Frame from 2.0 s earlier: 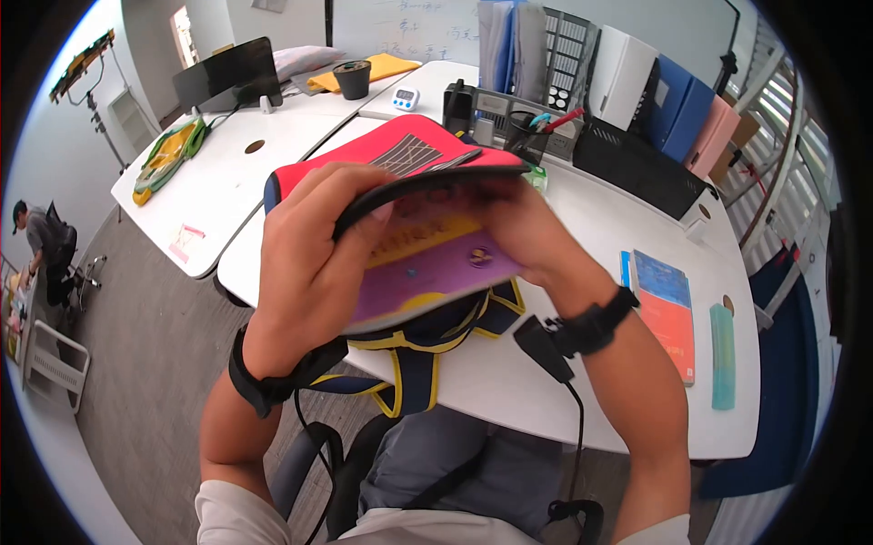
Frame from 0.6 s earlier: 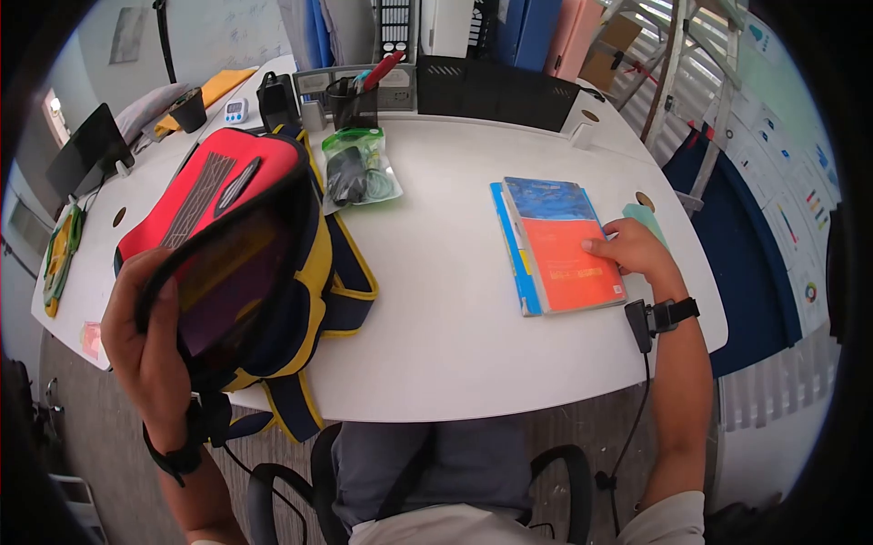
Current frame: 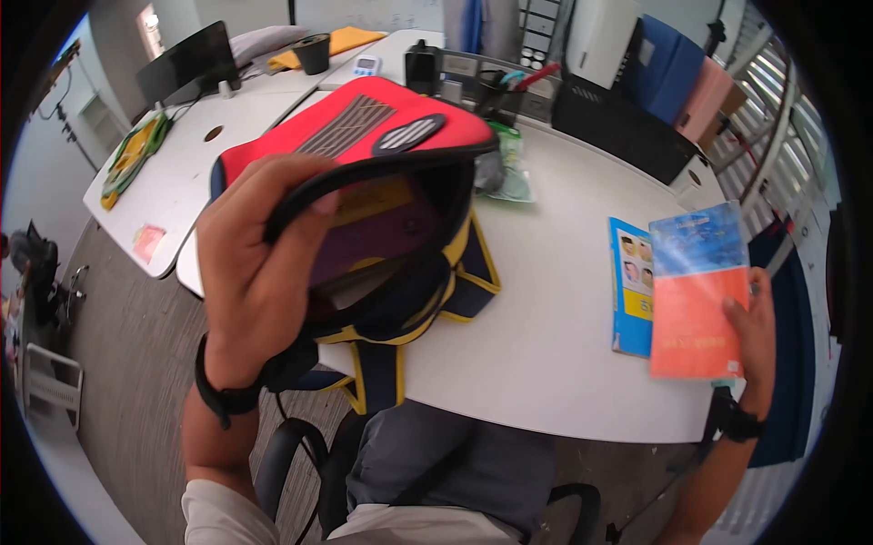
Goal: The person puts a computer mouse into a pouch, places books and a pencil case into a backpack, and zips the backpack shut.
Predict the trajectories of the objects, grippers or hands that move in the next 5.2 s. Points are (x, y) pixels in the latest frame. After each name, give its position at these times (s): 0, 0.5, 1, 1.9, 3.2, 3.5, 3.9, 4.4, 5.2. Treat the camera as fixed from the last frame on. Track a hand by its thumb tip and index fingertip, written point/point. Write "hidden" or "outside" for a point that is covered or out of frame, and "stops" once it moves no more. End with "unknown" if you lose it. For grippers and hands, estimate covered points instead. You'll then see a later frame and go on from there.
red and navy backpack: (368, 204) (333, 227) (405, 193) (418, 205) (404, 205) (348, 210) (328, 107) (346, 158) (410, 211)
orange and blue book: (698, 290) (505, 296) (348, 220) (367, 213) (367, 213) (367, 213) (367, 213) hidden hidden
blue book with cartoon faces: (632, 286) (632, 286) (632, 286) (632, 286) (680, 273) (652, 261) (443, 276) (372, 227) (347, 220)
left hand: (317, 197)/(324, 175) (297, 156)/(308, 134) (304, 170)/(321, 139) (306, 209)/(320, 177) (312, 190)/(318, 156) (303, 166)/(314, 142) (296, 154)/(307, 130) (304, 190)/(323, 150) (282, 202)/(299, 167)
right hand: (728, 302)/(733, 277) (599, 268)/(568, 207) (377, 156)/(359, 136) (667, 266)/(699, 229) (708, 286)/(707, 263) (699, 266)/(694, 221) (521, 218)/(499, 155) (372, 128)/(361, 114) (689, 269)/(686, 254)

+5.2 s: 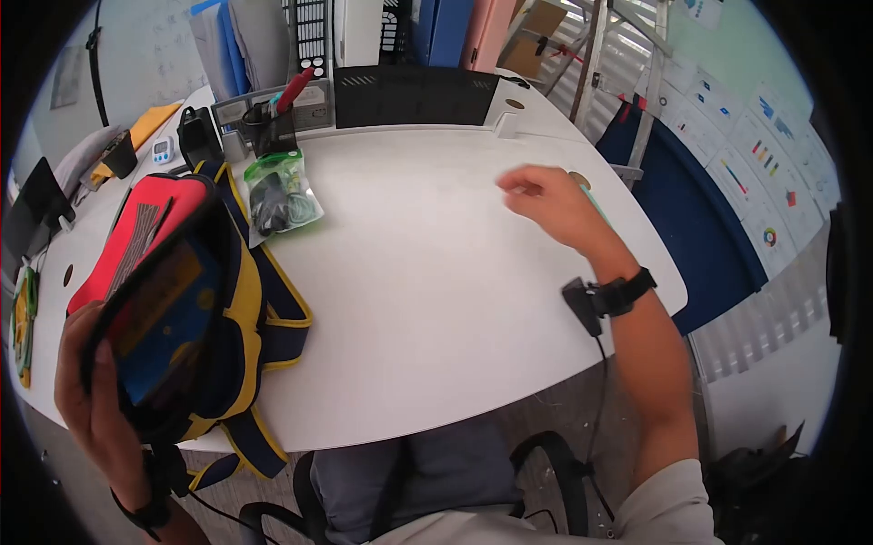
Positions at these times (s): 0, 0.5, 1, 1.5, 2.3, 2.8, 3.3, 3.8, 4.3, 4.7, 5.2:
red and navy backpack: (184, 300) (184, 301) (153, 319) (139, 382) (86, 341) (123, 325) (116, 327) (121, 305) (130, 298) stops
translucent teal pencil case: (597, 208) (592, 233) (498, 216) (64, 390) hidden hidden hidden hidden hidden hidden hidden
left hand: (95, 346)/(95, 310) (68, 339)/(64, 311) (81, 332)/(80, 298) (79, 322)/(80, 293) (87, 389)/(72, 342) (104, 394)/(94, 381) (76, 398)/(82, 402) (74, 400)/(81, 396) (89, 347)/(103, 375) (78, 344)/(87, 369) (86, 342)/(95, 362)
right hand: (510, 199)/(502, 186) (593, 254)/(603, 216) (549, 244)/(546, 190) (244, 349)/(213, 289) (149, 332)/(129, 306) (228, 387)/(209, 381) (136, 438)/(140, 429) (86, 391)/(89, 383) (90, 400)/(93, 395) (89, 407)/(89, 404) (103, 394)/(99, 385)

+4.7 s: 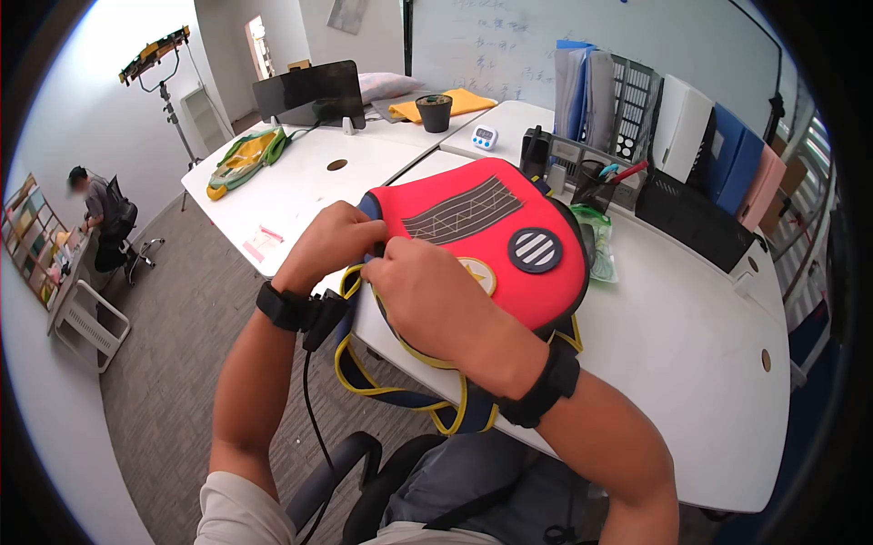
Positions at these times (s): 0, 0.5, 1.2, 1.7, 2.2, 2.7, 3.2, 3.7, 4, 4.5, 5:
left hand: (385, 229)/(370, 250) (388, 233)/(378, 251) (389, 240)/(376, 261) (381, 284)/(372, 288) (381, 279)/(383, 266) (396, 274)/(407, 248) (383, 238)/(361, 261) (381, 226)/(367, 240) (376, 226)/(364, 241) (468, 366)/(482, 335) (462, 359)/(473, 333)
right hand: (384, 281)/(377, 278) (412, 285)/(411, 276) (403, 279)/(397, 251) (398, 300)/(400, 279) (407, 318)/(401, 304) (416, 281)/(417, 275) (400, 296)/(394, 289) (409, 338)/(409, 331) (464, 393)/(465, 382) (526, 382)/(521, 370) (598, 292)/(600, 282)

